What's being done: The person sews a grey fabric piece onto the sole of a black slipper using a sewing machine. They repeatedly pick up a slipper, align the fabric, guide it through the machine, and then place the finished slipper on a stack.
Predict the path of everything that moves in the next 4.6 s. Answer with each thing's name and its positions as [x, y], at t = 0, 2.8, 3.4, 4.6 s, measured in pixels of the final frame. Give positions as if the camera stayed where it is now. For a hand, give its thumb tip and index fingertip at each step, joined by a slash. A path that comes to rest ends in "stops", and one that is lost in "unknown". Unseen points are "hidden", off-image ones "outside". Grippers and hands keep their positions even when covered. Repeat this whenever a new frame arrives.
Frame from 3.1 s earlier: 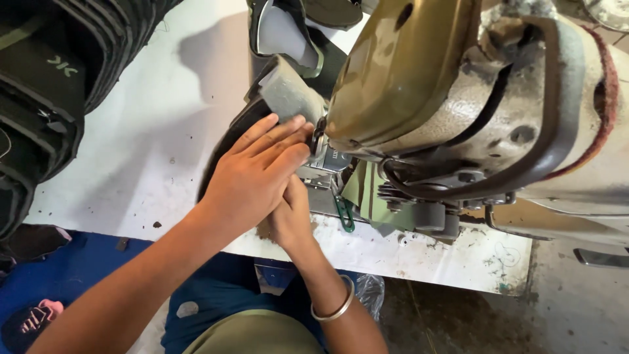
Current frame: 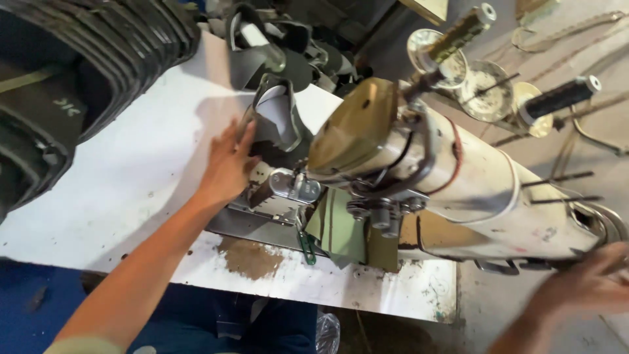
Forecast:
black shoe upper with green trim: [34, 113] [167, 243] [184, 246] [197, 256]
grey fabric piece: hidden hidden [264, 332] [241, 346]
left hand: [258, 165]/[252, 127] [194, 286]/[193, 290] [212, 308]/[214, 287] [226, 338]/[237, 313]

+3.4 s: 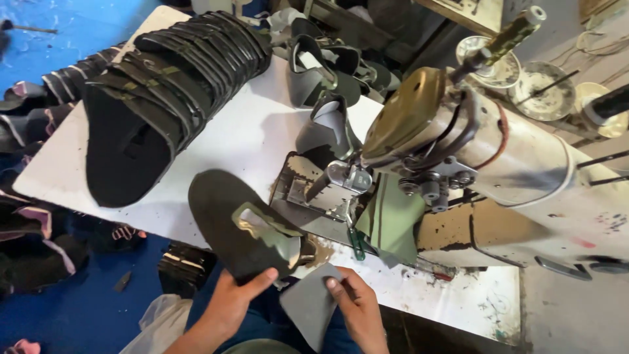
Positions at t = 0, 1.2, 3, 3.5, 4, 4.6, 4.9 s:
black shoe upper with green trim: [244, 226] [255, 231] [334, 142] [313, 143] [305, 143] [293, 164] [295, 171]
grey fabric piece: [312, 303] [295, 301] [298, 190] [321, 199] [328, 189] [310, 221] [315, 217]
left hand: [268, 272]/[270, 257] [281, 294]/[290, 277] [319, 176]/[323, 172] [329, 178]/[330, 170] [330, 186]/[319, 161] [305, 197]/[291, 174] [305, 238]/[329, 221]
right hand: [331, 282]/[326, 273] [307, 276]/[319, 273] [511, 291]/[537, 299] unknown

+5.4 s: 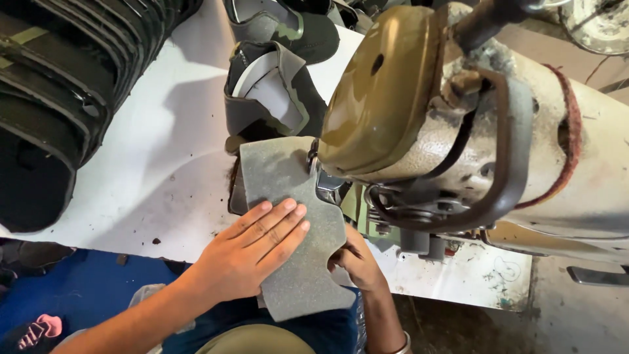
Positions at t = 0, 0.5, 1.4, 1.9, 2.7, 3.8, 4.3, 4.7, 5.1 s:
black shoe upper with green trim: [239, 182] [246, 137] [250, 145] [251, 136] hidden [224, 150] [232, 175] [238, 196] [241, 157]
grey fabric piece: [293, 226] [279, 210] [280, 165] [286, 175] [274, 140] [270, 149] [270, 186] [280, 179] [288, 157]
left hand: [278, 251]/[301, 221] [261, 211]/[299, 190] [281, 213]/[254, 192] [290, 239]/[293, 210] [268, 187]/[279, 174] [295, 199]/[301, 171] [288, 239]/[296, 221] [312, 230]/[321, 209] [294, 207]/[309, 189]
right hand: [337, 254]/[320, 224] [310, 249]/[301, 232] [314, 208]/[298, 208] [279, 227]/[275, 217] [250, 218]/[243, 202] [284, 220]/[284, 209] [306, 224]/[310, 206] [323, 222]/[328, 206] [299, 223]/[309, 200]

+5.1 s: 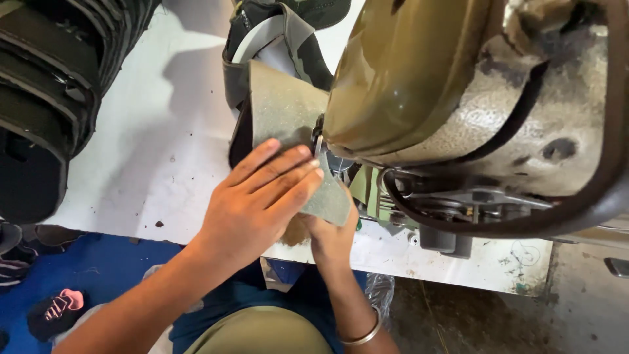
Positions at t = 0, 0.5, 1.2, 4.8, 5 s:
black shoe upper with green trim: [241, 138] [233, 136] [230, 137] [325, 79] [325, 79]
grey fabric piece: [293, 138] [293, 120] [295, 91] [307, 46] [307, 46]
left hand: [300, 193]/[317, 173] [286, 190]/[300, 165] [297, 158]/[299, 150] outside [240, 70]/[232, 43]
right hand: [306, 209]/[316, 184] [288, 200]/[285, 173] [265, 181]/[254, 169] unknown

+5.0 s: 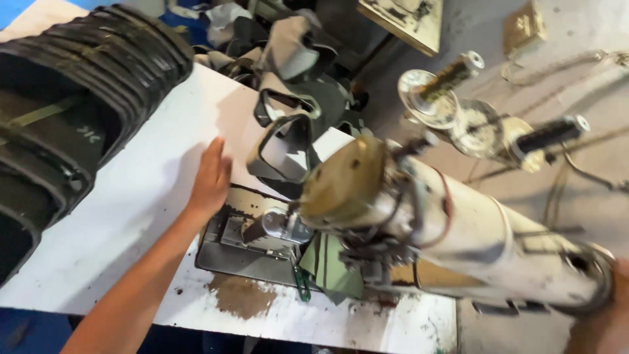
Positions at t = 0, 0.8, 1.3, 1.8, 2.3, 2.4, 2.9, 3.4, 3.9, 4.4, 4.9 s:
black shoe upper with green trim: [49, 138] [49, 138] [49, 138] [49, 138] [49, 138] [49, 138] [49, 138] [18, 147] outside [183, 262] [189, 271]
grey fabric piece: hidden hidden hidden outside [297, 348] [289, 348] outside [285, 345] [290, 344] outside outside
stack of green and grey fabric pieces: [332, 267] [351, 261] [350, 251] [334, 265] stops
left hand: [227, 158]/[223, 140] [305, 317]/[302, 286] [334, 251]/[326, 232] outside outside/[287, 338] [279, 351]/[278, 331] [162, 322]/[156, 304] outside outside outside/[193, 344] outside/[203, 345]
right hand: outside/[607, 261] [333, 281]/[352, 269] [370, 287]/[370, 283] outside [438, 287]/[431, 288] [434, 298]/[429, 300] [286, 335]/[281, 321] [288, 332]/[289, 324] [306, 326]/[307, 318] outside outside

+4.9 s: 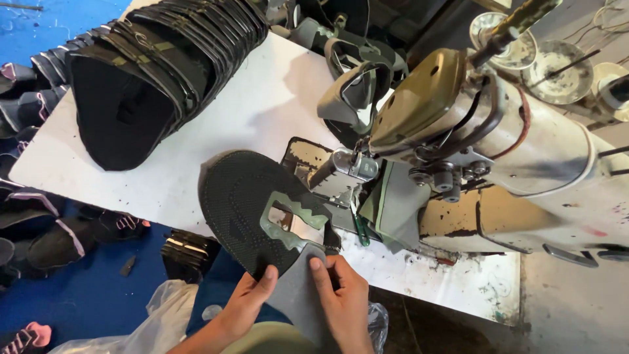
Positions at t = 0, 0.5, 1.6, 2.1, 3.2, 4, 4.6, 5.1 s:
black shoe upper with green trim: [260, 214] [254, 222] [334, 126] [348, 116] [319, 118] [309, 138] [297, 140] [315, 120]
grey fabric piece: [300, 295] [304, 300] [311, 211] [299, 179] [332, 186] [323, 208] [325, 207] [314, 186]
left hand: [272, 271]/[286, 255] [297, 288]/[301, 269] [334, 178]/[339, 159] [327, 164]/[340, 153] [335, 164]/[335, 156] [311, 191]/[306, 167] [324, 218]/[340, 199] [304, 194]/[338, 173]
right hand: [314, 263]/[316, 272] [314, 268]/[319, 275] [343, 195]/[350, 182] [498, 233]/[515, 236] [464, 335]/[470, 327] [382, 218]/[341, 227] [356, 237]/[340, 214] [324, 233]/[314, 212]

